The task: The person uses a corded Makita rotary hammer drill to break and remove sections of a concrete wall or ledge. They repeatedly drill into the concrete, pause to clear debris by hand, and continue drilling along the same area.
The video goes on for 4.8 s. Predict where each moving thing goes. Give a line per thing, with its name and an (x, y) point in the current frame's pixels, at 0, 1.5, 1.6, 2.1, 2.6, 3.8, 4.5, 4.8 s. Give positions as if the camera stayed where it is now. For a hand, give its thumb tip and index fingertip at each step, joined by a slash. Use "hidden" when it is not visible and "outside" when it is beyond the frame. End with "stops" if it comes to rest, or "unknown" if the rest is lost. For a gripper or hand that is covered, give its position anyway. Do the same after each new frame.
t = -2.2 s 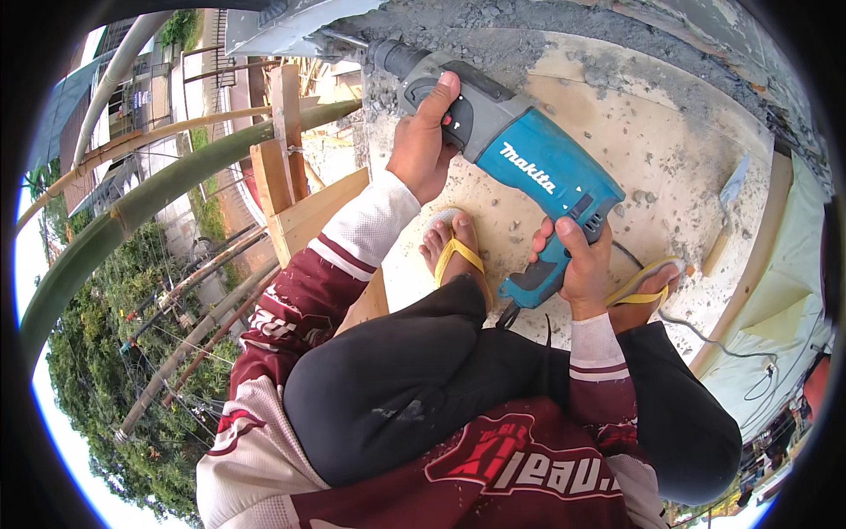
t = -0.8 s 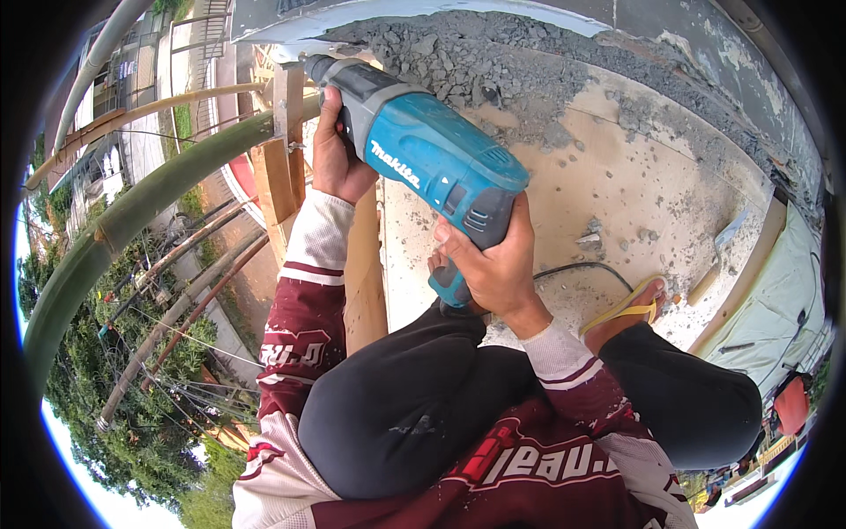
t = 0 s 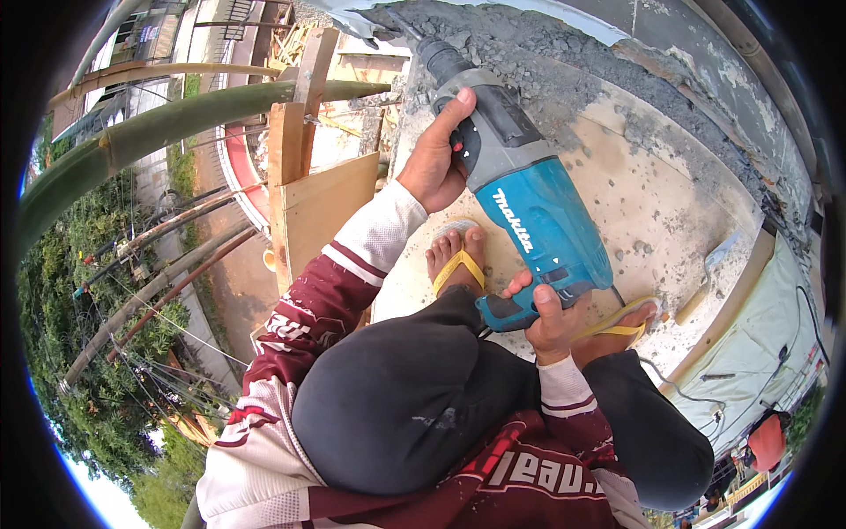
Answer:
teal and grey Makita rotary hammer drill: (518, 179) (496, 129) (502, 116) (496, 103) (487, 94) (464, 85) (519, 118) (549, 141)
left hand: (464, 88)/(489, 100) (418, 42)/(473, 43) (421, 35)/(476, 40) (412, 31)/(475, 32) (407, 28)/(465, 24) (389, 29)/(451, 17) (454, 55)/(493, 58) (496, 74)/(532, 86)
right hand: (538, 289)/(540, 257) (543, 267)/(565, 233) (559, 253)/(570, 224) (555, 239)/(573, 211) (555, 224)/(576, 192) (524, 214)/(558, 185) (557, 219)/(565, 188) (606, 249)/(595, 215)

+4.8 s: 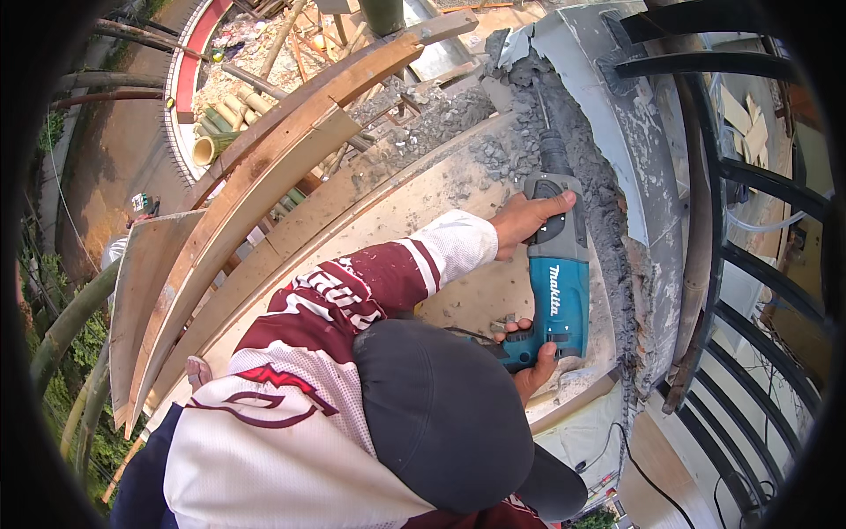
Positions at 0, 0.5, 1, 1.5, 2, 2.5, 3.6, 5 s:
teal and grey Makita rotary hammer drill: (558, 257) (600, 277) (599, 246) (585, 193) (608, 269) (589, 246) (625, 310) (619, 311)
white-painted concrete chunk: (509, 48) (509, 48) (509, 48) (509, 48) (509, 48) (509, 48) (536, 55) (527, 33)
left hand: (572, 198)/(566, 212) (609, 221)/(594, 237) (599, 185)/(590, 214) (565, 132)/(584, 160) (609, 206)/(608, 221) (591, 192)/(571, 212) (545, 88)/(528, 28) (521, 42)/(534, 14)
right hand: (555, 344)/(543, 316) (602, 371)/(594, 345) (609, 340)/(604, 326) (592, 273)/(604, 265) (593, 372)/(604, 348) (565, 339)/(585, 319) (617, 407)/(633, 386) (609, 400)/(619, 382)

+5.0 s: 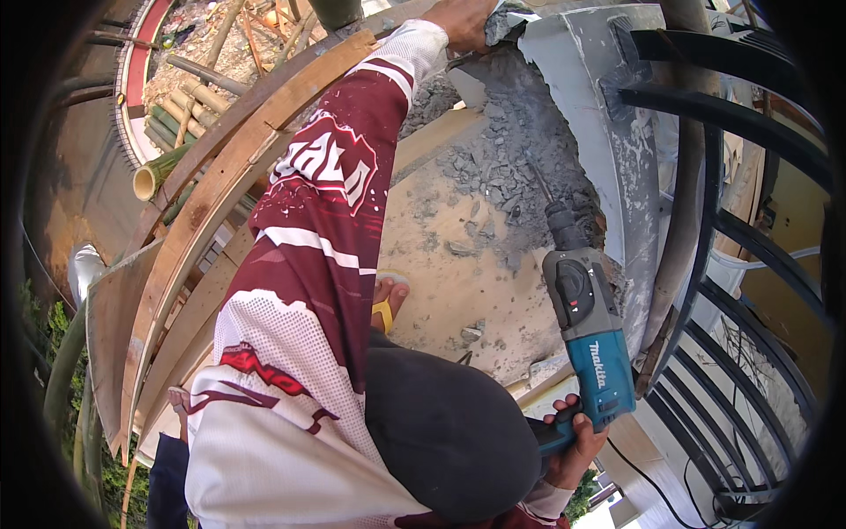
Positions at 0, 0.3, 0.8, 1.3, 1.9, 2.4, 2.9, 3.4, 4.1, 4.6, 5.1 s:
teal and grey Makita rotary hammer drill: (591, 327) (590, 326) (583, 327) (581, 325) (575, 326) (566, 322) (560, 313) (547, 314) (540, 308) stops
white-painted concrete chunk: (506, 24) (506, 20) (507, 16) (519, 16) (517, 14) (474, 20) (513, 16) (514, 21) (509, 19) (497, 19) (505, 18)
left hand: (499, 34)/(517, 3) (484, 28)/outside (493, 32)/outside (498, 27)/outside (491, 22)/outside (500, 53)/(499, 18) (494, 29)/outside (494, 37)/(497, 6) (496, 39)/(497, 5) (492, 42)/(490, 10) (485, 32)/outside
right hand: (581, 413)/(590, 391) (578, 413)/(586, 391) (573, 412)/(578, 391) (573, 406)/(576, 386) (564, 407)/(565, 388) (559, 396)/(554, 387) (550, 388)/(546, 379) (537, 386)/(526, 377) (536, 382)/(519, 369) (529, 380)/(522, 375) (526, 376)/(520, 363)

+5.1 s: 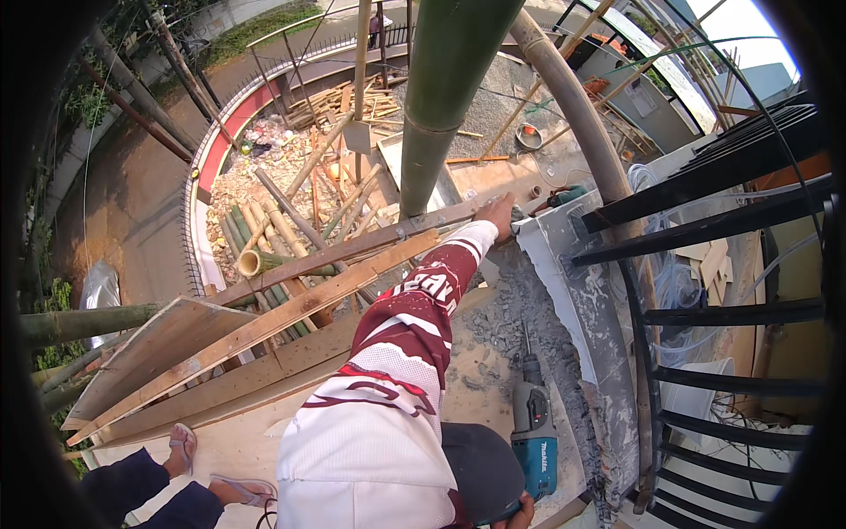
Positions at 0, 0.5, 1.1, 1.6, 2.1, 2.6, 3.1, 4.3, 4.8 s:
teal and grey Makita rotary hammer drill: (533, 431) (529, 425) (518, 420) (518, 416) (513, 412) (517, 412) (521, 413) (493, 403) (493, 403)
white-painted concrete chunk: (516, 218) (508, 214) (510, 228) (512, 214) (503, 222) (509, 212) (496, 226) stops
left hand: (502, 229)/(507, 204) (498, 225)/(505, 197) (508, 241)/(504, 209) (503, 221)/(510, 198) (509, 242)/(506, 218) (499, 228)/(503, 205) (495, 249)/(504, 228) (498, 254)/(508, 237) (497, 258)/(509, 235)
right hand: (523, 488)/(518, 481) (514, 495)/(507, 485) (511, 493)/(503, 483) (512, 490)/(503, 483) (514, 489)/(505, 484) (512, 493)/(503, 488) (517, 493)/(506, 488) (494, 484)/(505, 483) (519, 270)/(502, 275)

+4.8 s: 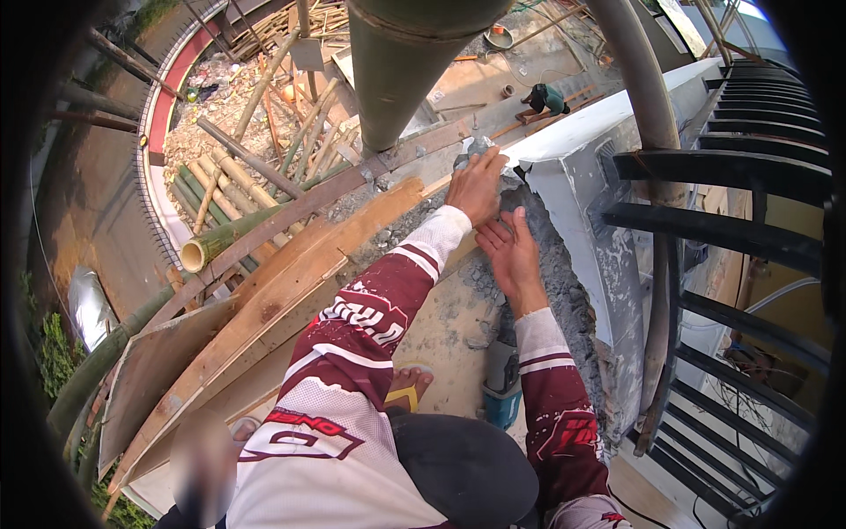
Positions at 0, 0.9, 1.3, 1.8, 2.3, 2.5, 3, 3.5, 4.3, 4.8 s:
white-painted concrete chunk: (481, 156) (491, 173) (484, 165) (480, 164) (472, 164) (472, 163) (479, 171) (472, 173) (468, 180) (432, 191)
left hand: (490, 191)/(504, 162) (491, 154)/(482, 148) (499, 148)/(487, 163) (487, 161)/(480, 165) (477, 166)/(471, 168) (479, 165)/(474, 171) (478, 170)/(470, 175) (461, 179)/(464, 182) (450, 183)/(464, 188) (410, 203)/(426, 208)
right hand: (522, 212)/(497, 212) (519, 184)/(497, 175) (510, 175)/(497, 167) (501, 181)/(491, 168) (501, 179)/(487, 171) (502, 174)/(490, 169) (487, 189)/(486, 181) (470, 194)/(475, 184) (448, 203)/(474, 202) (414, 224)/(450, 222)

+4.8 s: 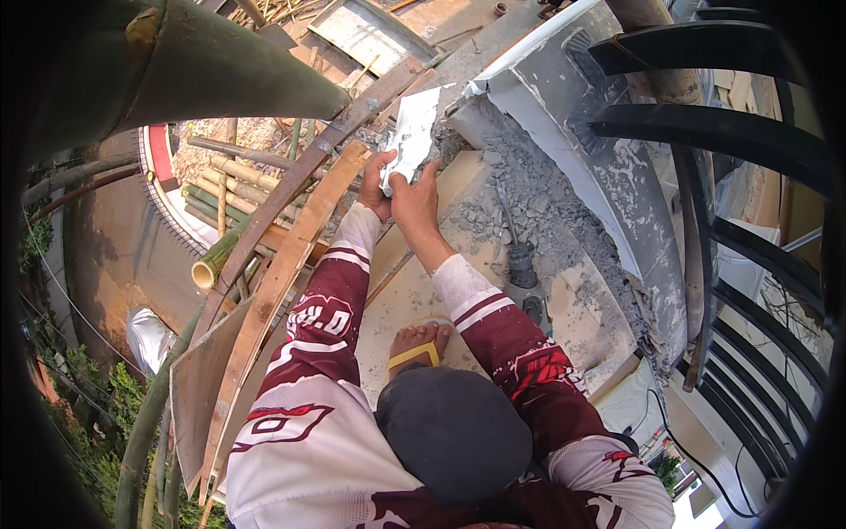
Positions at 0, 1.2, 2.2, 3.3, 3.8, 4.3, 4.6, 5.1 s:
teal and grey Makita rotary hammer drill: (535, 317) (535, 317) (535, 317) (527, 327) (544, 326) (572, 341) (551, 333) (514, 306)
white-painted concrete chunk: (410, 136) (65, 281) hidden hidden hidden hidden hidden hidden
left hand: (389, 155)/(412, 154) (54, 322)/(48, 236) (584, 346)/(605, 284) (506, 312)/(489, 301) (548, 282)/(541, 288) (567, 261)/(588, 280) (546, 255)/(566, 266) (513, 232)/(536, 246)
right hand: (396, 177)/(439, 163) (216, 447)/(52, 339) (623, 301)/(584, 257) (538, 369)/(521, 361) (535, 375)/(539, 370) (541, 413)/(558, 384) (517, 405)/(541, 378) (482, 381)/(511, 364)

